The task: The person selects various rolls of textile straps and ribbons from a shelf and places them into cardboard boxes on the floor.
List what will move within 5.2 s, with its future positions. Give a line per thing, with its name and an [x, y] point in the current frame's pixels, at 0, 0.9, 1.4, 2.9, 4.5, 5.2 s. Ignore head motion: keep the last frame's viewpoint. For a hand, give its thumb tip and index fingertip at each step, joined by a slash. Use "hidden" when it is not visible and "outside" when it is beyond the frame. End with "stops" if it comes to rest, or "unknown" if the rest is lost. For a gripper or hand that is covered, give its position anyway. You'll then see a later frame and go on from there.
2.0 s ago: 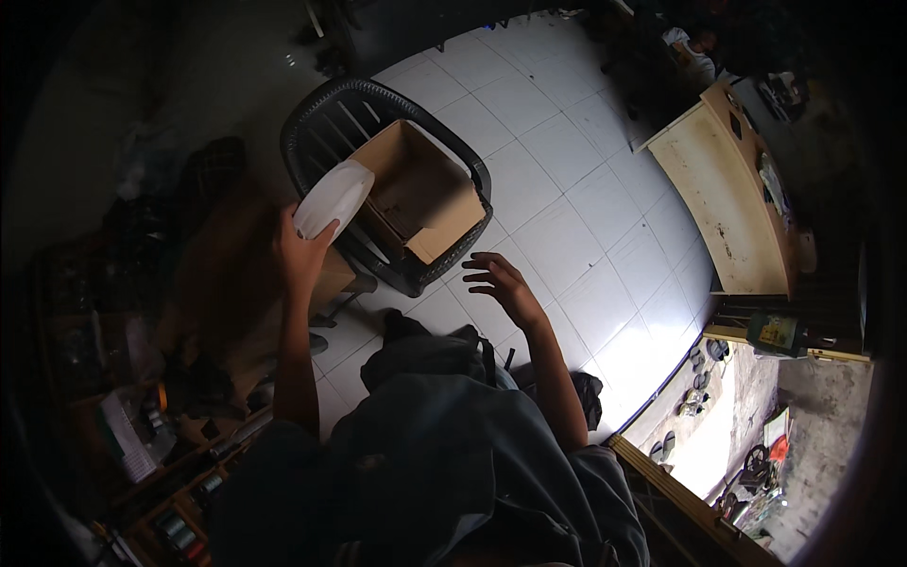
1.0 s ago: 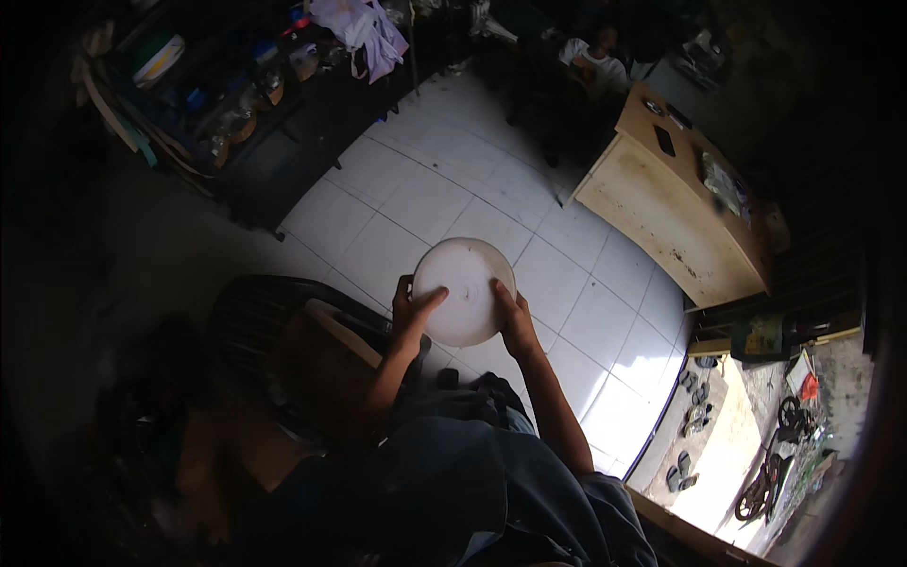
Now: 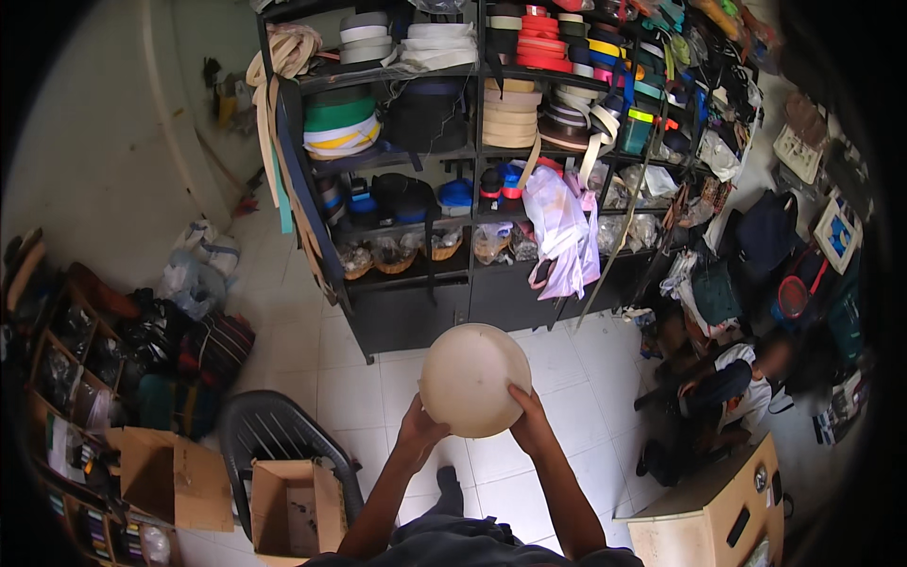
white webbing roll: [475, 380] [419, 33] [431, 12] hidden hidden hidden
left hand: [451, 426]/[439, 387] [403, 30]/[402, 32] [415, 2]/[413, 8] [372, 546]/[365, 537] unknown
right hand: [511, 387]/[504, 370] [530, 216]/[509, 211] [525, 214]/[508, 217] [366, 459]/[370, 476] outside [132, 550]/[140, 560]

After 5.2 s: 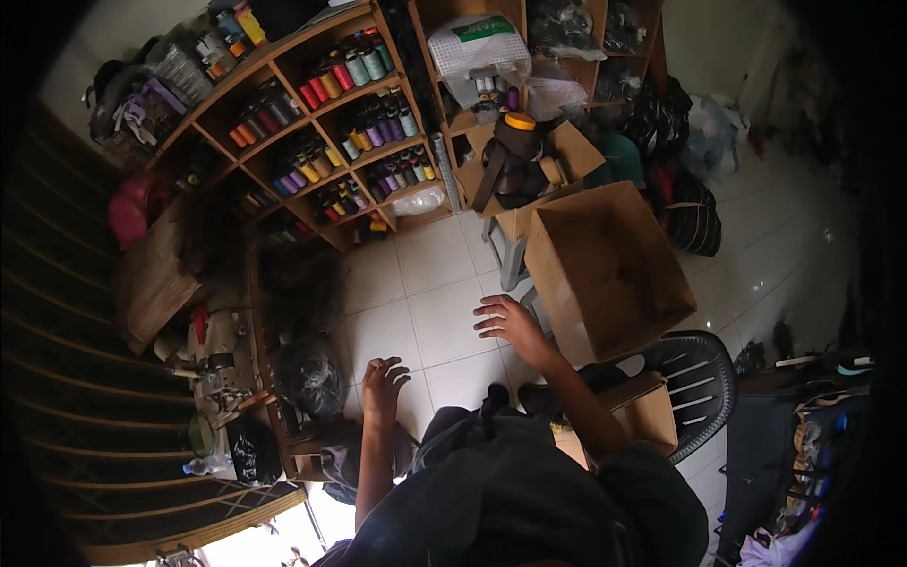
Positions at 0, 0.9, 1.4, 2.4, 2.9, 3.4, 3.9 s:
small yellow ribbon roll: [520, 122] [520, 122] [521, 126] [559, 140] [559, 153] [500, 150] [531, 147]
large dark brown webbing roll: [517, 140] [517, 140] [513, 154] [527, 136] [566, 117] [606, 75] outside
left hand: [383, 367]/[384, 366] [459, 146]/[466, 155] [507, 131]/[500, 146] [520, 130]/[521, 131] [555, 102]/[559, 109] [587, 55]/[594, 63] outside
right hand: [505, 300]/[483, 306] [512, 159]/[528, 159] [512, 136]/[537, 126] [574, 154]/[571, 152] [573, 170]/[568, 165] [509, 147]/[516, 158] [544, 153]/[540, 153]

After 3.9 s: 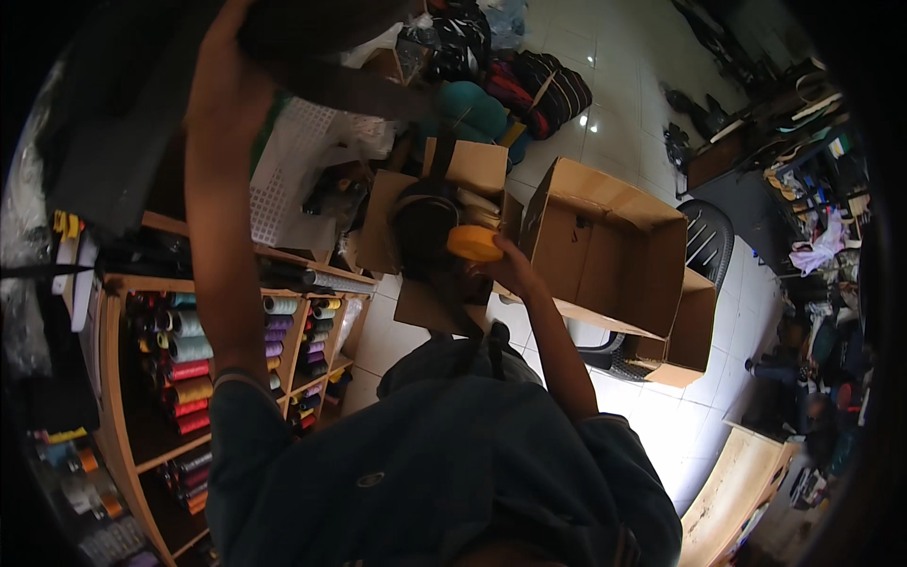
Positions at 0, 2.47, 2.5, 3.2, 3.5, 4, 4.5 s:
small yellow ribbon roll: [476, 244] [680, 532] [684, 529] [742, 478] [769, 454] [793, 433] [805, 398]
large dark brown webbing roll: [323, 20] [697, 495] [701, 494] [766, 440] [792, 416] [802, 390] [802, 368]
left hand: outside [715, 480]/[705, 473] [719, 478]/[709, 472] [778, 437]/[776, 422] [804, 417]/[801, 403] [812, 385]/[808, 375] [810, 361]/[805, 354]
right hand: [495, 237]/[470, 226] [686, 524]/[696, 506] [690, 522]/[699, 504] [742, 472]/[747, 460] [765, 448]/[773, 434] [789, 426]/[792, 421] [799, 392]/[808, 378]

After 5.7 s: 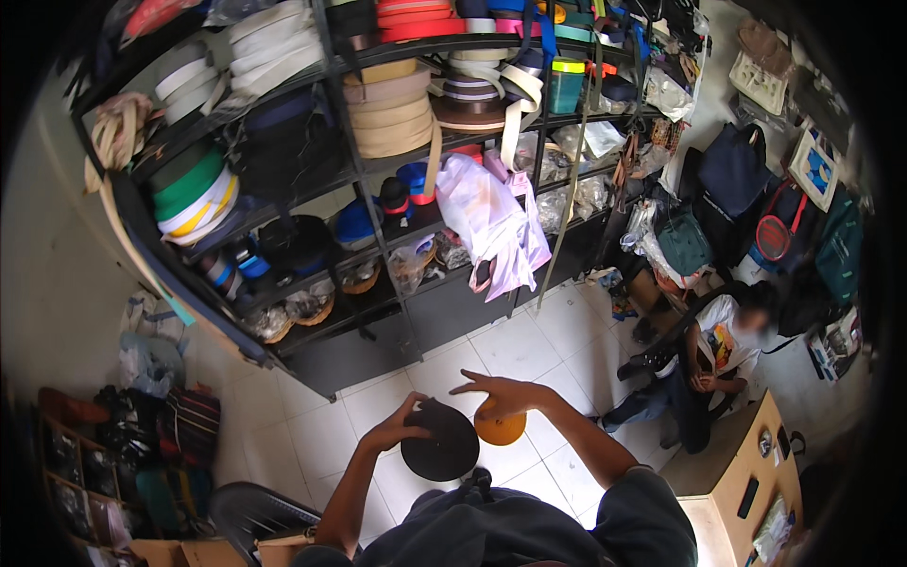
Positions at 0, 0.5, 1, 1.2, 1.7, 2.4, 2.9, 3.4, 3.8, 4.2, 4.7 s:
small yellow ribbon roll: [500, 420] [509, 261] [450, 112] [449, 113] [445, 115] [443, 114] [450, 114] stops
large dark brown webbing roll: [439, 441] [425, 361] [429, 309] [433, 305] [458, 273] [474, 282] [462, 264] [429, 262] [338, 267] [245, 258] [163, 73]
left hand: [427, 434]/[430, 401] [406, 355]/[403, 334] [409, 300]/[405, 284] [414, 298]/[407, 282] [439, 269]/[426, 259] [457, 282]/[443, 273] [448, 269]/[421, 260] [395, 264]/[378, 263] [301, 292]/[290, 283] [225, 272]/[211, 268] [133, 79]/[141, 79]
right hand: [479, 417]/[453, 393] [513, 264]/[519, 249] [458, 101]/[461, 110] [448, 112]/[469, 118] [444, 130]/[459, 114] [441, 129]/[447, 112] [469, 240]/[452, 230] [441, 248]/[417, 236] [353, 249]/[342, 236] [278, 230]/[269, 224] [308, 188]/[301, 184]

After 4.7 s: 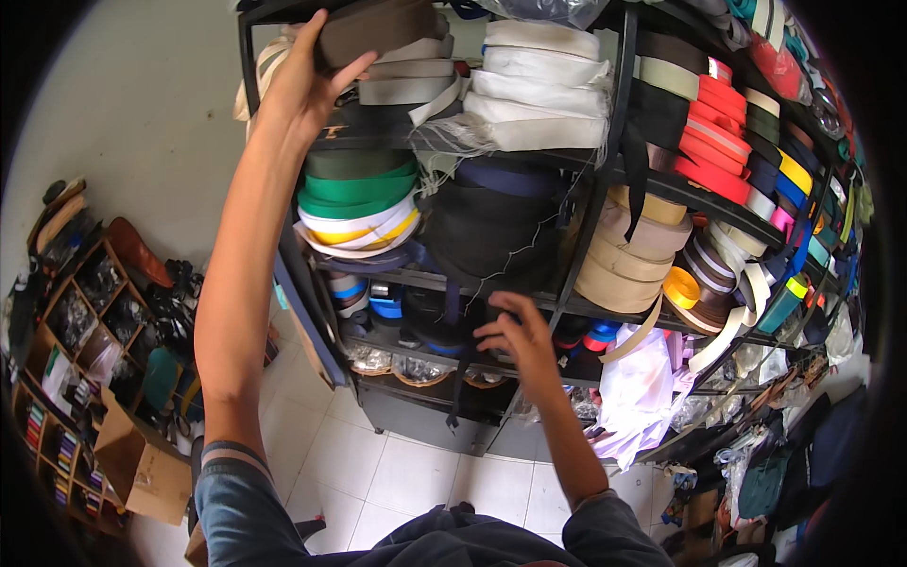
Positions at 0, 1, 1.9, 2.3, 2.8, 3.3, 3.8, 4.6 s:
large dark brown webbing roll: [377, 28] [544, 5] [572, 20] [545, 8] [545, 8] hidden hidden hidden
left hand: [326, 12]/[342, 19] outside/[517, 1] [545, 9]/[526, 7] [509, 111]/[480, 56] [305, 487]/[296, 469] outside unknown
right hand: [504, 311]/[497, 292] [595, 21]/outside [561, 102]/[548, 52] [566, 177]/[569, 131] [403, 387]/[395, 357] outside/[215, 563] outside unknown

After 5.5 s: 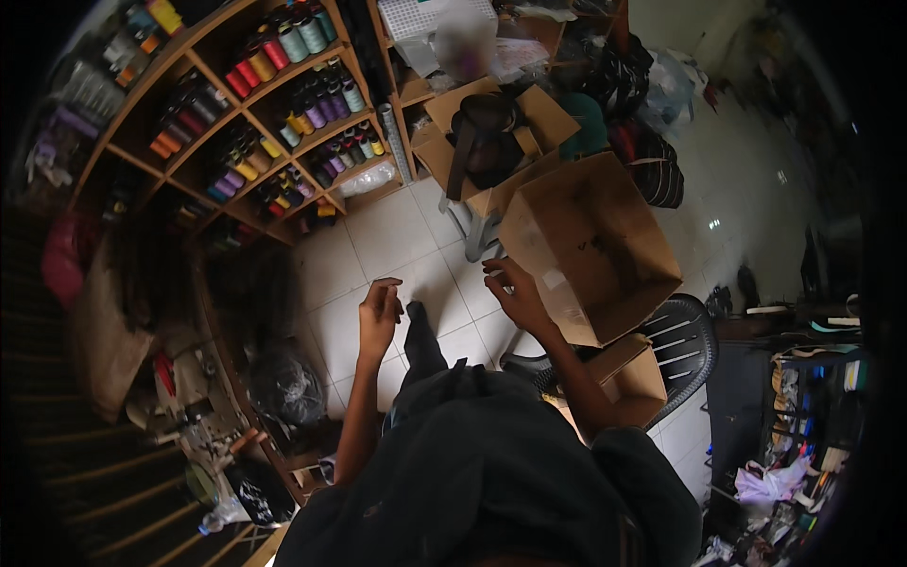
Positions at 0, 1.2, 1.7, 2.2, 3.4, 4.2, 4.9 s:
smaller dark brown webbing roll: [489, 159] [487, 130] [496, 104] [522, 90] [512, 504] [605, 558] [609, 467]
left hand: [396, 287]/[400, 284] [474, 140]/[509, 116] [475, 146]/[509, 122] [525, 129]/[556, 115] [528, 474]/[536, 474] [592, 535]/[610, 526] [589, 454]/[588, 419]
right hand: [487, 281]/[486, 265] [503, 153]/[510, 146] [503, 140]/[516, 143] [520, 145]/[544, 145] [495, 483]/[503, 505] [584, 537]/[585, 540] [591, 453]/[607, 428]

